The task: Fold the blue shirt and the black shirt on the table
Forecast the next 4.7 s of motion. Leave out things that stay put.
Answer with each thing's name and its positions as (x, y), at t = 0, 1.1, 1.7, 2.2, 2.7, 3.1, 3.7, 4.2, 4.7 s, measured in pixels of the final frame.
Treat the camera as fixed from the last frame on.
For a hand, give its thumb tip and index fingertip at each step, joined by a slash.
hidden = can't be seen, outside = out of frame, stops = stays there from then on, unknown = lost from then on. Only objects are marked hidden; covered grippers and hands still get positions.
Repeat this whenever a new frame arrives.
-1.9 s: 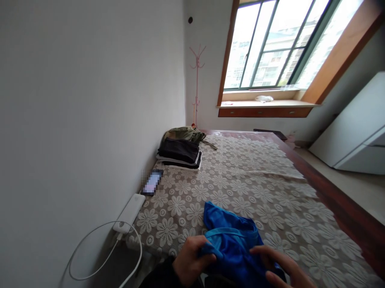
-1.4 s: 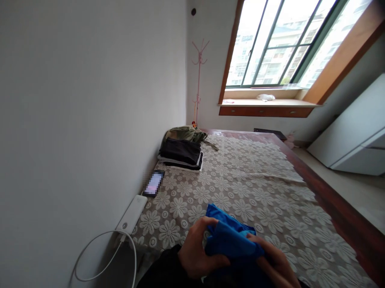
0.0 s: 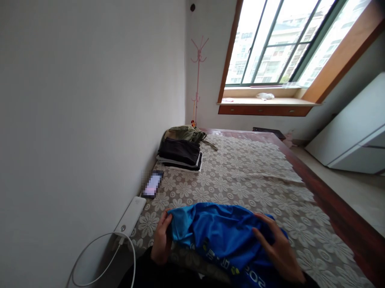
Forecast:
blue marathon T-shirt: (230, 238) (243, 251) (244, 254) (234, 251) (229, 252) (225, 251) (227, 252) (224, 248) (244, 250)
left hand: (170, 213)/(172, 210) (208, 248)/(207, 256) (190, 249)/(193, 248) (196, 238)/(196, 218) (187, 232)/(186, 213) (188, 223)/(181, 206) (195, 229)/(193, 212) (185, 224)/(179, 208) (198, 232)/(200, 240)

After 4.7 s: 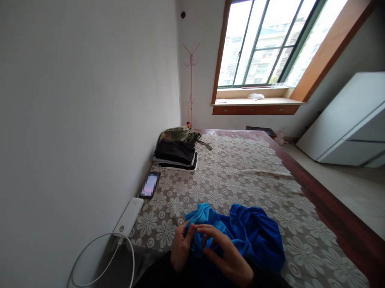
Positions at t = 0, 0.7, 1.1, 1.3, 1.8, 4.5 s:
blue marathon T-shirt: (236, 238) (238, 239) (237, 240) (237, 241) (234, 243) (237, 180)
left hand: (193, 225)/(196, 234) (202, 236)/(203, 255) (208, 243)/(211, 250) (205, 239)/(208, 243) (203, 243)/(207, 246) (179, 112)/(178, 113)
right hand: (204, 250)/(195, 231) (207, 242)/(201, 232) (216, 234)/(210, 233) (214, 236)/(210, 232) (218, 234)/(218, 236) (352, 104)/(348, 108)

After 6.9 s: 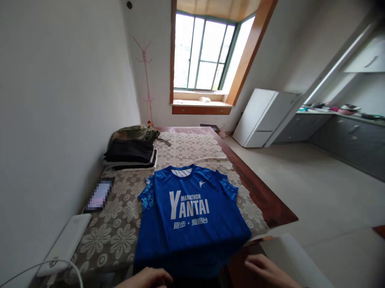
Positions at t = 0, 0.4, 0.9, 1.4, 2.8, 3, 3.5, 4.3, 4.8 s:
left hand: (167, 279)/(173, 274) (149, 188)/(145, 189) (134, 195)/(126, 202) (133, 202)/(135, 187) unknown
right hand: (245, 262)/(248, 273) (221, 177)/(222, 174) (232, 178)/(233, 178) (237, 189)/(235, 176) (240, 190)/(236, 177) (224, 188)/(220, 172) (221, 174)/(215, 170) (217, 173)/(217, 174) (217, 175)/(218, 175)

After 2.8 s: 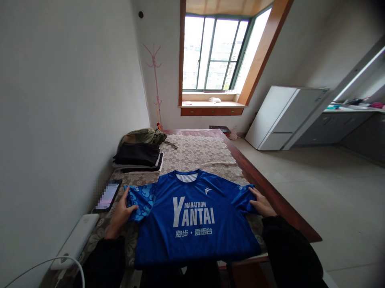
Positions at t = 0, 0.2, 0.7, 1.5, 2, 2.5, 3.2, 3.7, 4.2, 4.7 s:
right hand: (250, 201)/(246, 186) (231, 198)/(227, 180) (229, 182)/(222, 177) (224, 181)/(225, 181) (225, 183)/(225, 182) (227, 182)/(225, 181) (239, 216)/(237, 215) (247, 219)/(243, 218) (216, 196)/(217, 187) (216, 197)/(217, 186)

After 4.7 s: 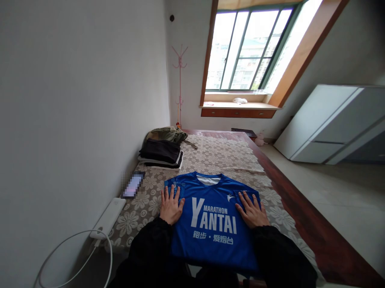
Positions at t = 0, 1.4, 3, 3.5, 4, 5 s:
blue marathon T-shirt: (214, 226) (214, 226) (213, 228) (214, 227) (213, 252) (217, 235)
left hand: (183, 200)/(179, 187) (183, 202)/(181, 187) (169, 271)/(170, 268) unknown
right hand: (237, 204)/(239, 193) (237, 204)/(239, 192) outside/(249, 273) outside unknown

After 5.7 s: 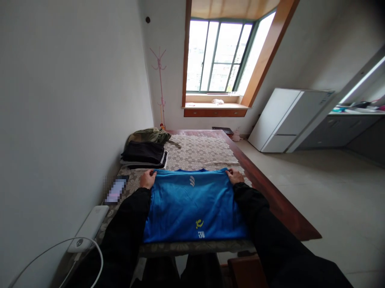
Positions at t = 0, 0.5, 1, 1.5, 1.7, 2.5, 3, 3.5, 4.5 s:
blue marathon T-shirt: (194, 205) (195, 205) (194, 205) (195, 204) (196, 204) (195, 210) (196, 208) (199, 217) (194, 206)
left hand: (155, 172)/(155, 172) (152, 188)/(150, 185) (150, 234)/(146, 235) (147, 237)/(144, 241) (148, 238)/(146, 241) (140, 242)/(142, 237) (135, 238)/(137, 235) (135, 221)/(137, 219) (177, 200)/(179, 191)
right hand: (225, 170)/(226, 172) (233, 179)/(233, 178) (253, 234)/(254, 233) (253, 231)/(255, 232) (252, 232)/(253, 232) (263, 238)/(262, 232) (270, 239)/(268, 233) (266, 220)/(266, 218) (207, 199)/(203, 189)

